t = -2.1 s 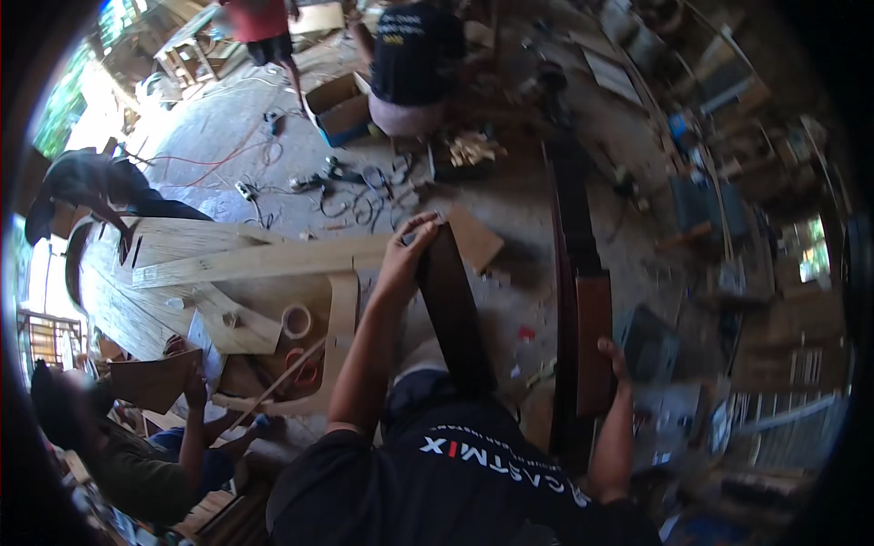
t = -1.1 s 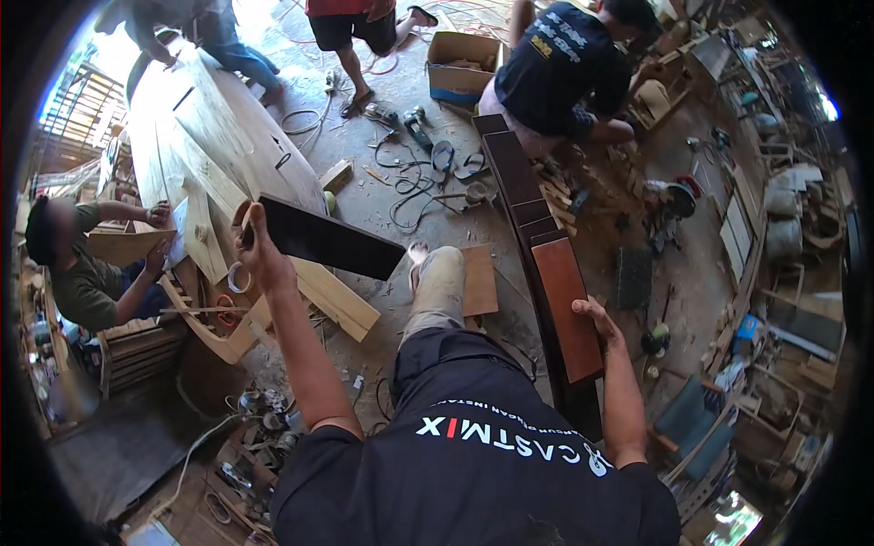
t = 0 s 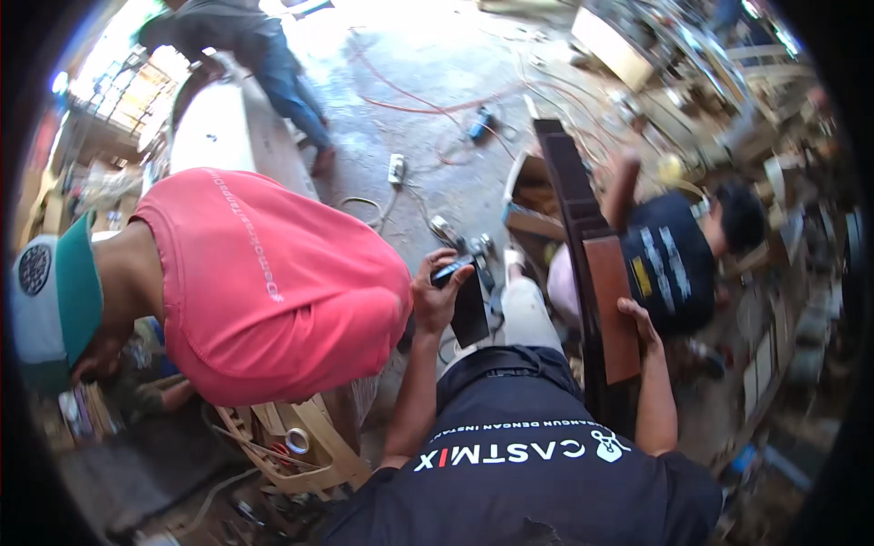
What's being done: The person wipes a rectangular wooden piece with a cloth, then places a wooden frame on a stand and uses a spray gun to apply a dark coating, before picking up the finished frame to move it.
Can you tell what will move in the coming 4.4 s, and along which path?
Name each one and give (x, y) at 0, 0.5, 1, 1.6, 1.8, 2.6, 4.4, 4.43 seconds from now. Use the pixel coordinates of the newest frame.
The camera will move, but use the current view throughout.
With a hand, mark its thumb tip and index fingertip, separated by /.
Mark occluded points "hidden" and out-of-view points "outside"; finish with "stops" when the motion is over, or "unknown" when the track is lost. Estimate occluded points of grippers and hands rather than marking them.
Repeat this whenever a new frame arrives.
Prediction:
short dark stained board: (468, 303) (404, 174) (400, 68) (369, 16) (367, 18) outside outside outside
stack of long dark stained boards: (587, 232) (557, 118) (530, 67) outside outside outside outside outside
rectangular reddish-brown wooden piece: (612, 308) (598, 173) (555, 102) (496, 5) (491, 7) outside outside outside
left hand: (470, 266)/(451, 252) (358, 147)/(345, 154) (372, 46)/(366, 53) (345, 6)/(341, 12) (343, 10)/(339, 18) outside outside outside
right hand: (622, 302)/(609, 299) (605, 165)/(598, 174) (564, 89)/(558, 102) outside/(494, 10) outside/(491, 9) outside outside outside

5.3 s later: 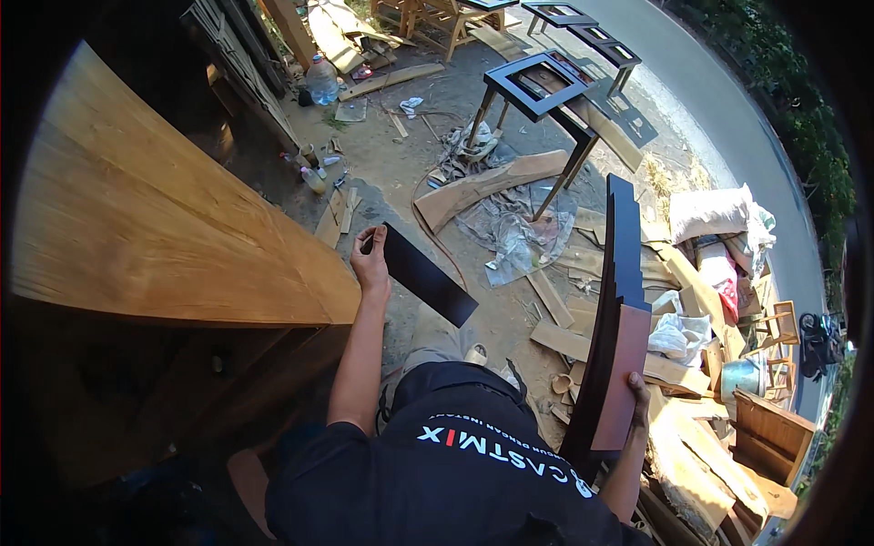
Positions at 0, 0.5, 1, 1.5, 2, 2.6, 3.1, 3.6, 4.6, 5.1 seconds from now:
short dark stained board: (426, 276) (376, 168) (340, 108) (342, 81) (352, 30) (338, 8) (359, 9) (359, 18) (361, 28) (362, 32)
stack of long dark stained boards: (617, 298) (497, 138) (425, 38) (410, 11) outside outside outside (355, 12) (355, 20) (358, 22)
rectangular reddish-brown wooden piece: (623, 377) (541, 214) (459, 93) (433, 44) (426, 20) outside (379, 5) (367, 24) stops
left hand: (382, 227)/(377, 229) (331, 162)/(333, 166) (291, 132)/(301, 133) (296, 101)/(304, 109) (328, 50)/(331, 53) (314, 27)/(319, 32) (337, 26)/(341, 31) (342, 32)/(345, 35) (343, 40)/(347, 44) (356, 41)/(353, 47)
right hand: (632, 373)/(618, 367) (543, 197)/(536, 211) (460, 78)/(460, 99) (433, 34)/(434, 50) (423, 12)/(428, 24) outside outside/(377, 7) (365, 20)/(366, 28) stops

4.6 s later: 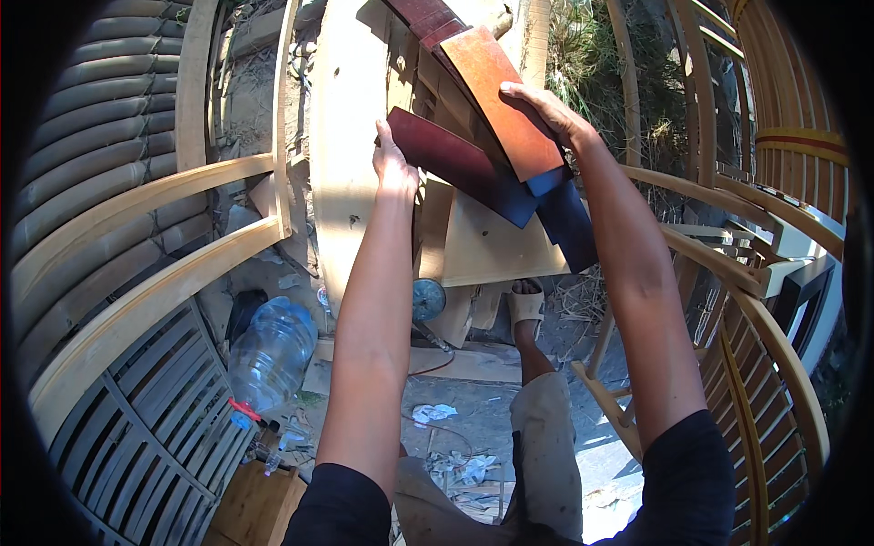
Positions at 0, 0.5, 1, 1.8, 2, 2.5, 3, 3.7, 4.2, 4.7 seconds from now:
stack of long dark stained boards: (464, 68) (473, 97) (473, 97) (473, 97) (473, 97) (473, 97) (473, 97) hidden hidden hidden
rectangular reddish-brown wooden piece: (503, 101) (512, 101) (542, 99) (384, 376) (368, 438) (355, 524) (339, 516) outside (387, 527) (386, 519)
left hand: (376, 118)/(395, 119) (432, 132)/(415, 128) (432, 134)/(405, 136) (309, 340)/(392, 308) (314, 417)/(361, 399) (331, 522)/(352, 503) (331, 519)/(341, 508) outside (388, 537)/(398, 524) (375, 526)/(397, 521)
right hand: (507, 88)/(497, 90) (515, 90)/(519, 92) (555, 79)/(544, 82) (402, 431)/(437, 346) (342, 483)/(328, 430) (402, 449)/(411, 431) (336, 464)/(342, 451) (257, 445)/(259, 441) (319, 499)/(315, 493) (399, 464)/(395, 463)

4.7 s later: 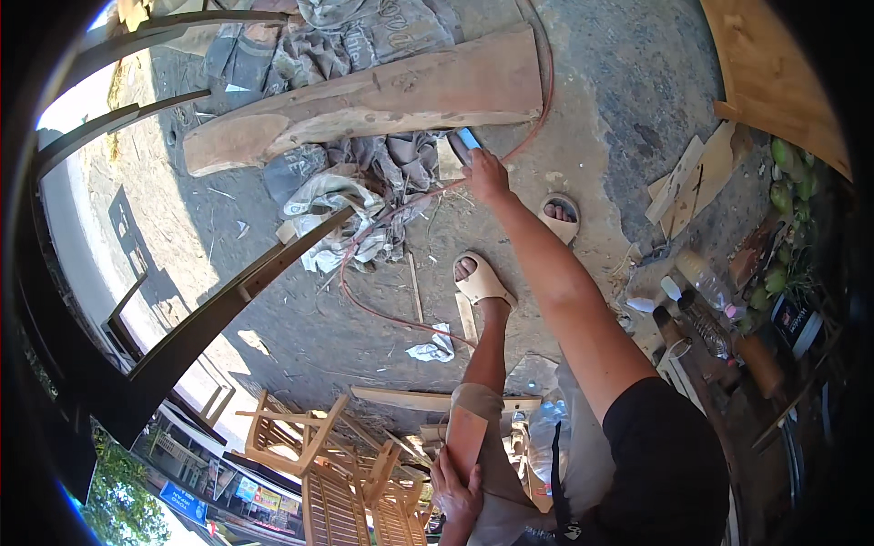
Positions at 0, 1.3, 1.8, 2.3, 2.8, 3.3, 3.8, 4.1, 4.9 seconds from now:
rectangular reddish-brown wooden piece: (462, 448) outside hidden hidden hidden hidden hidden hidden hidden
small blue cloth: (467, 142) (623, 437) hidden hidden hidden hidden hidden hidden hidden
left hand: (480, 465)/(442, 449) outside/(421, 542) unknown
right hand: (461, 170)/(471, 154) (615, 433)/(619, 406) unknown

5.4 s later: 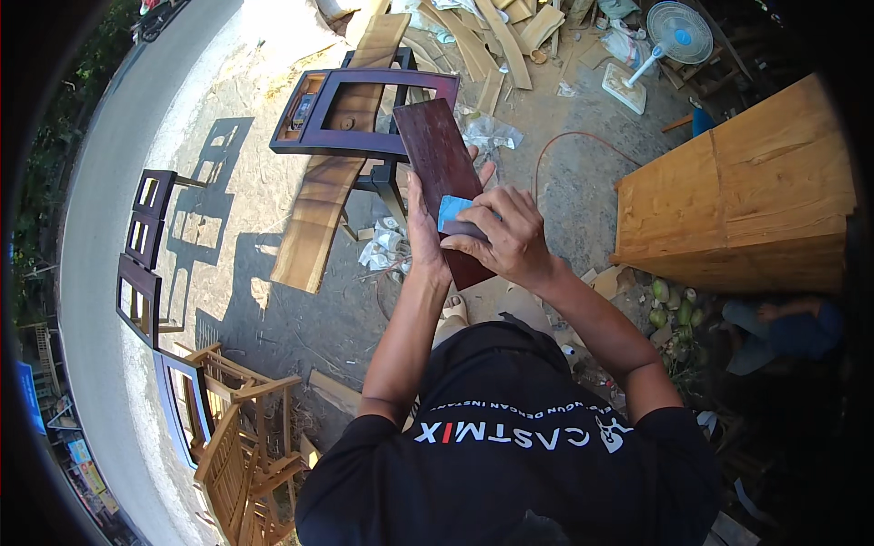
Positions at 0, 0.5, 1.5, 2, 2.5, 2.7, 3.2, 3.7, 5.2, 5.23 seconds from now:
rectangular reddish-brown wooden piece: (444, 188) (467, 192) (448, 201) (430, 185) (446, 182) (448, 182) (426, 168) (448, 205) (396, 190) (400, 187)
small blue cloth: (460, 216) (468, 206) (465, 233) (459, 298) (471, 170) (471, 186) (449, 163) (434, 130) (462, 249) (461, 237)
left hand: (406, 172)/(456, 147) (437, 178)/(486, 169) (416, 178)/(466, 173) (388, 159)/(436, 144) (421, 176)/(459, 153) (421, 174)/(454, 152) (398, 173)/(432, 149) (412, 185)/(443, 161) (344, 187)/(380, 149) (348, 185)/(384, 148)
right hand: (455, 244)/(464, 212) (481, 224)/(461, 198) (479, 258)/(456, 238) (485, 314)/(469, 296) (472, 209)/(462, 186) (472, 210)/(460, 178) (446, 197)/(438, 165) (434, 155)/(419, 124) (466, 266)/(439, 244) (462, 259)/(434, 236)

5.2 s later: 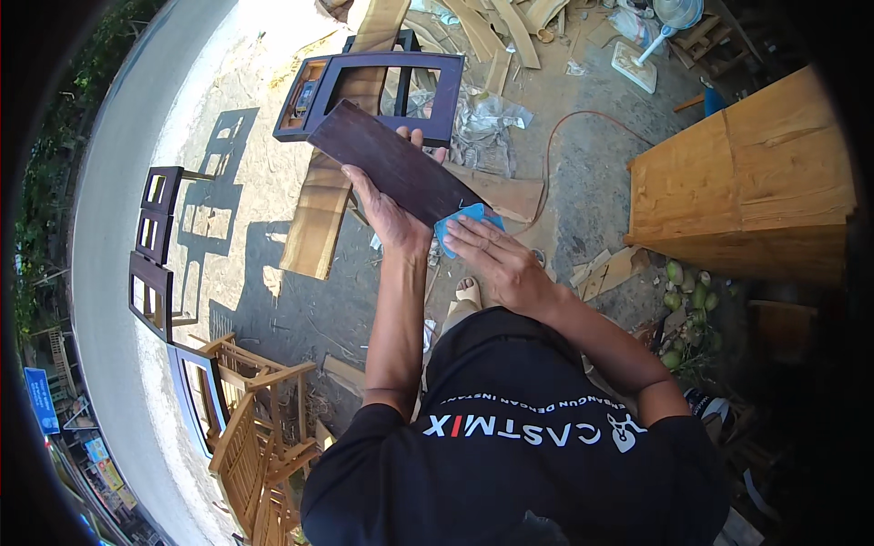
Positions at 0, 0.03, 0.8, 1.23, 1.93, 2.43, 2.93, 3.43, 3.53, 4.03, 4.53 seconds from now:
rectangular reddish-brown wooden piece: (396, 171) (400, 167) (445, 184) (440, 186) (467, 191) (430, 194) (381, 209) (326, 219) (325, 229) (335, 212) (398, 224)
small blue cloth: (467, 228) (465, 215) (481, 174) (457, 198) (468, 117) (404, 154) (342, 187) (350, 240) (384, 264) (411, 273) (424, 213)
left hand: (342, 171)/(378, 130) (346, 169)/(382, 129) (406, 152)/(451, 140) (400, 159)/(463, 141) (427, 160)/(449, 146) (389, 166)/(421, 148) (328, 206)/(358, 167) (282, 234)/(307, 186) (274, 235)/(298, 191) (266, 210)/(297, 160) (359, 187)/(372, 163)
right hand: (471, 246)/(442, 224) (467, 238)/(437, 215) (490, 204)/(463, 181) (468, 225)/(438, 204) (473, 161)/(445, 129) (416, 174)/(390, 151) (361, 217)/(332, 188) (370, 277)/(337, 245) (405, 296)/(372, 278) (429, 299)/(401, 290) (444, 252)/(415, 240)

